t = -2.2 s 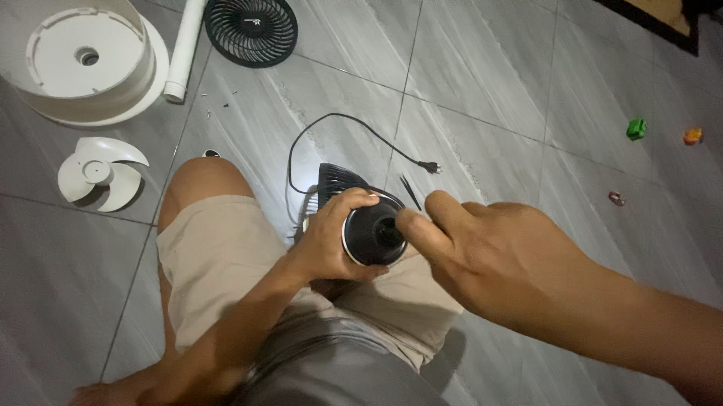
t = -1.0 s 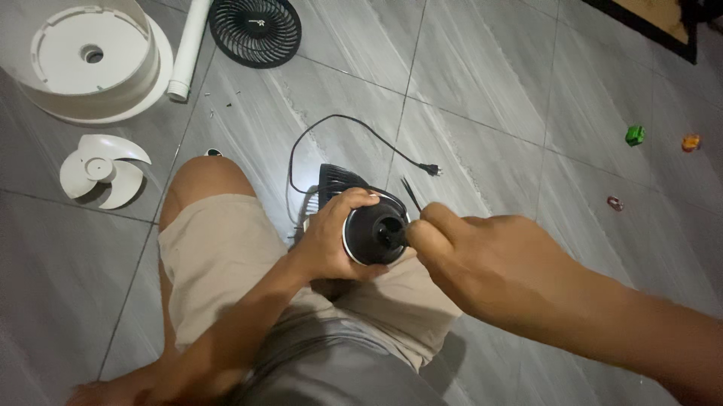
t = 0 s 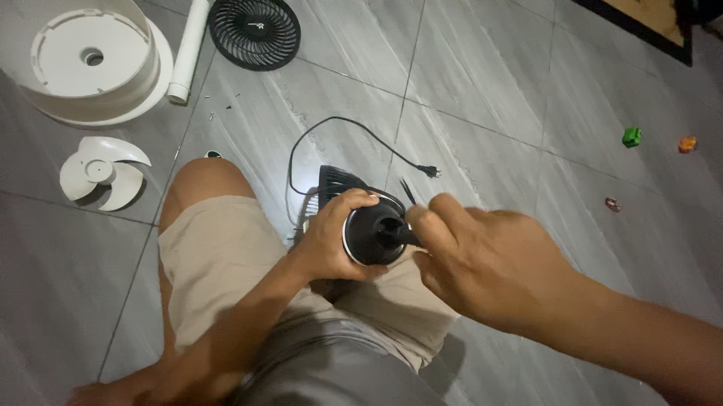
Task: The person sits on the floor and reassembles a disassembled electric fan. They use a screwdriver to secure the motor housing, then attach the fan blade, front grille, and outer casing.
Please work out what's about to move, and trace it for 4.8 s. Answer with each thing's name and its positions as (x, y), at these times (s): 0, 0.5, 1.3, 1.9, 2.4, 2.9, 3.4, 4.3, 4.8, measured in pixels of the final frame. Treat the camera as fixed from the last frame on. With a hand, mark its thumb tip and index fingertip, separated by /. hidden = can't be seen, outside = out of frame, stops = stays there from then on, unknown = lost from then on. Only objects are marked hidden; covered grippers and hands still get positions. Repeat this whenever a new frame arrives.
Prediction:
black-handled screwdriver: (406, 236) (402, 234) (411, 239) (405, 252) (401, 237) (409, 237) (403, 240) (430, 226) (392, 266)
right hand: (424, 257)/(430, 232) (440, 258)/(434, 243) (419, 265)/(446, 251) (411, 282)/(418, 246) (455, 266)/(424, 238) (425, 266)/(457, 254) (451, 270)/(432, 250) (472, 253)/(461, 232) (400, 258)/(415, 245)

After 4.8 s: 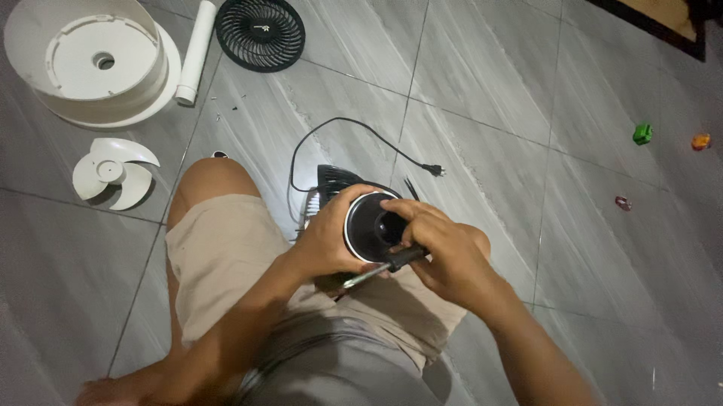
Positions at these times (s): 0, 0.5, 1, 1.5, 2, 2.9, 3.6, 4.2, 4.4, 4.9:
black and white fan body with rear grille: (358, 220) (358, 219) (360, 222) (364, 218) (361, 218) (353, 198) (342, 203) (359, 197) (357, 197) (360, 189)
black-handled screwdriver: (392, 264) (388, 254) (397, 262) (413, 218) (447, 185) (494, 222) (469, 183) (431, 169) (430, 171) (412, 200)
left hand: (383, 271)/(374, 189) (388, 273)/(374, 188) (379, 273)/(378, 195) (381, 276)/(374, 183) (311, 212)/(325, 217) (282, 199)/(284, 190) (275, 170)/(266, 144) (323, 148)/(326, 129) (322, 150)/(326, 132) (325, 156)/(321, 138)
right hand: (401, 256)/(414, 243) (385, 254)/(408, 240) (389, 254)/(412, 247) (382, 247)/(415, 217) (406, 202)/(431, 188) (451, 234)/(459, 229) (446, 193)/(446, 194) (423, 172)/(418, 185) (421, 178)/(416, 188) (407, 202)/(413, 203)

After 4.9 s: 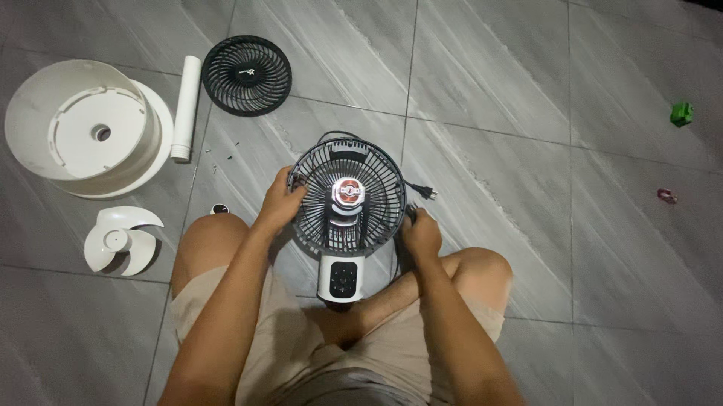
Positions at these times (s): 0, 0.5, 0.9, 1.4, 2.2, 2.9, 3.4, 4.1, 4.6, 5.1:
black and white fan body with rear grille: (347, 214) (348, 207) (342, 223) (359, 199) (363, 197) (371, 201) (363, 201) (364, 205) (364, 199) (362, 198)
black-handled screwdriver: (411, 213) (422, 214) (432, 214) stops
white three-blade fan propeller: (119, 240) (119, 240) (119, 240) (123, 234) (149, 198) (450, 122) (394, 160) (422, 158) (432, 167) (430, 167)
left hand: (305, 187)/(299, 167) (305, 196)/(297, 174) (301, 205)/(286, 179) (310, 194)/(309, 185) (313, 185)/(314, 177) (323, 183)/(318, 169) (323, 182)/(318, 167) (345, 182)/(330, 165) (355, 179)/(335, 160) (359, 182)/(335, 160)
right hand: (405, 217)/(413, 216) (417, 211)/(423, 208) (357, 138)/(361, 119) (127, 230)/(104, 220) (123, 208)/(98, 174) (469, 140)/(443, 93) (399, 174)/(402, 134) (424, 173)/(422, 153) (429, 181)/(431, 160) (425, 178)/(427, 161)

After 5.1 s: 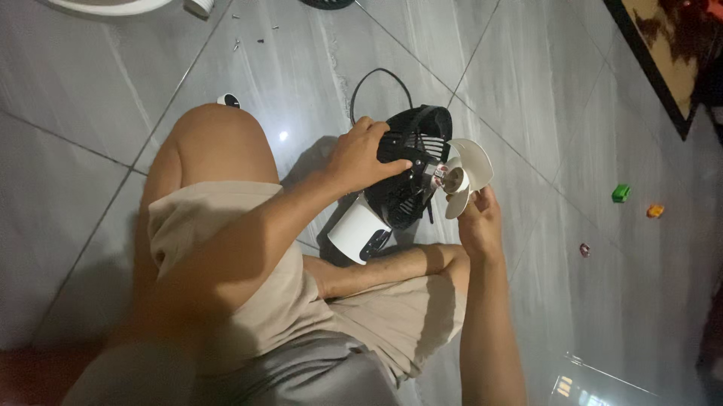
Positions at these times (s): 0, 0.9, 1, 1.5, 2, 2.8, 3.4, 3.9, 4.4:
black and white fan body with rear grille: (398, 183) (394, 187) (394, 184) (389, 178) (388, 179) (380, 180) (380, 174) (384, 173) (411, 162)
white three-blade fan propeller: (461, 178) (450, 173) (447, 168) (441, 159) (439, 159) (431, 161) (416, 155) (439, 164) (445, 166)
left hand: (406, 167)/(384, 129) (379, 149)/(370, 125) (371, 144)/(363, 127) (358, 135)/(354, 124) (358, 131)/(356, 126) (346, 131)/(344, 120) (349, 128)/(344, 114) (349, 124)/(344, 114) (368, 114)/(374, 91)
right hand: (459, 189)/(464, 172) (445, 188)/(471, 163) (442, 181)/(467, 155) (435, 178)/(453, 143) (434, 177)/(446, 146) (424, 177)/(437, 148) (450, 174)/(458, 155) (453, 193)/(474, 170) (459, 188)/(491, 143)

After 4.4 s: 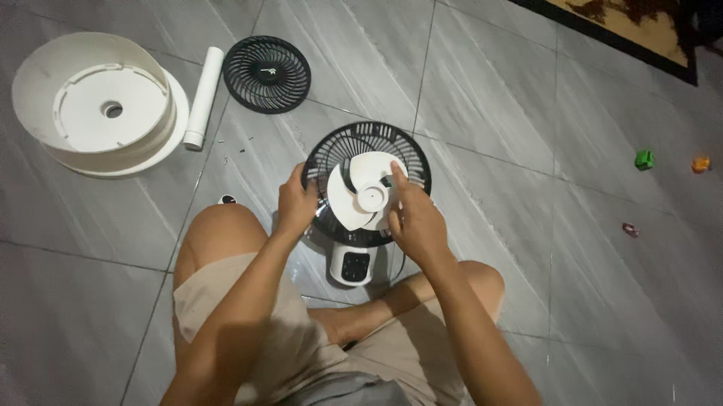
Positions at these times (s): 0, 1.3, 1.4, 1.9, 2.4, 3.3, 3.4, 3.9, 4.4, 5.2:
black and white fan body with rear grille: (363, 203) (365, 199) (363, 204) (366, 202) (358, 202) (347, 215) (348, 216) (352, 210) (349, 217) (349, 217)
white three-blade fan propeller: (369, 195) (377, 216) (377, 222) (383, 223) (373, 219) (354, 190) (356, 190) (361, 186) (360, 201) (360, 201)
white ring-shaped fan casing: (94, 101) (94, 101) (94, 101) (94, 101) (94, 101) (94, 101) (94, 101) (94, 101) (94, 101) (73, 100)
left hand: (312, 180)/(311, 162) (314, 185)/(310, 166) (313, 188)/(309, 168) (320, 198)/(312, 174) (302, 193)/(315, 170) (301, 183)/(310, 184) (302, 186)/(307, 184) (304, 183)/(304, 180) (150, 149)/(154, 151) (78, 134)/(60, 142)
right hand: (393, 208)/(393, 165) (413, 223)/(413, 210) (434, 218)/(439, 206) (418, 219)/(415, 204) (411, 214)/(404, 204) (396, 212)/(389, 212) (397, 214)/(394, 207) (400, 202)/(408, 188) (349, 106)/(349, 92) (196, 92)/(207, 81)

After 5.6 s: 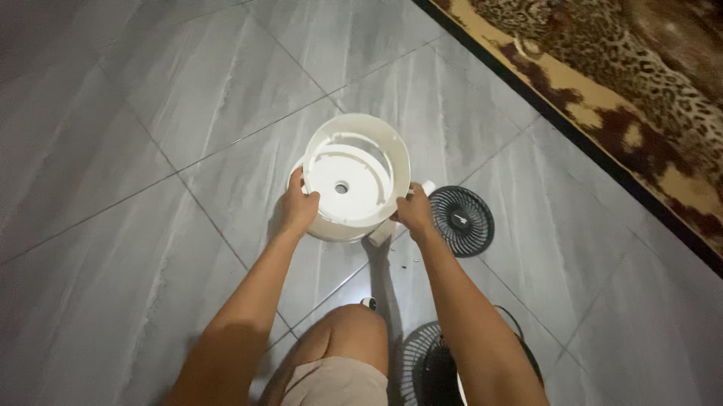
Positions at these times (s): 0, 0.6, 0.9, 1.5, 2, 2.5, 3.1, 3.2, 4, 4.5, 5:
white ring-shaped fan casing: (357, 176) (517, 262) (571, 344) (595, 373) (545, 390) outside outside outside outside outside (514, 403)
left hand: (315, 195)/(302, 166) (436, 256)/(430, 232) (484, 311)/(483, 285) (503, 350)/(523, 310) (503, 333)/(506, 300) (505, 365)/(508, 307) (516, 400)/(521, 320) (517, 402)/(521, 320) (498, 377)/(510, 318) (497, 379)/(507, 320) (525, 302)/(537, 324)
right hand: (398, 199)/(403, 185) (569, 334)/(587, 309) outside outside outside outside outside outside outside outside outside

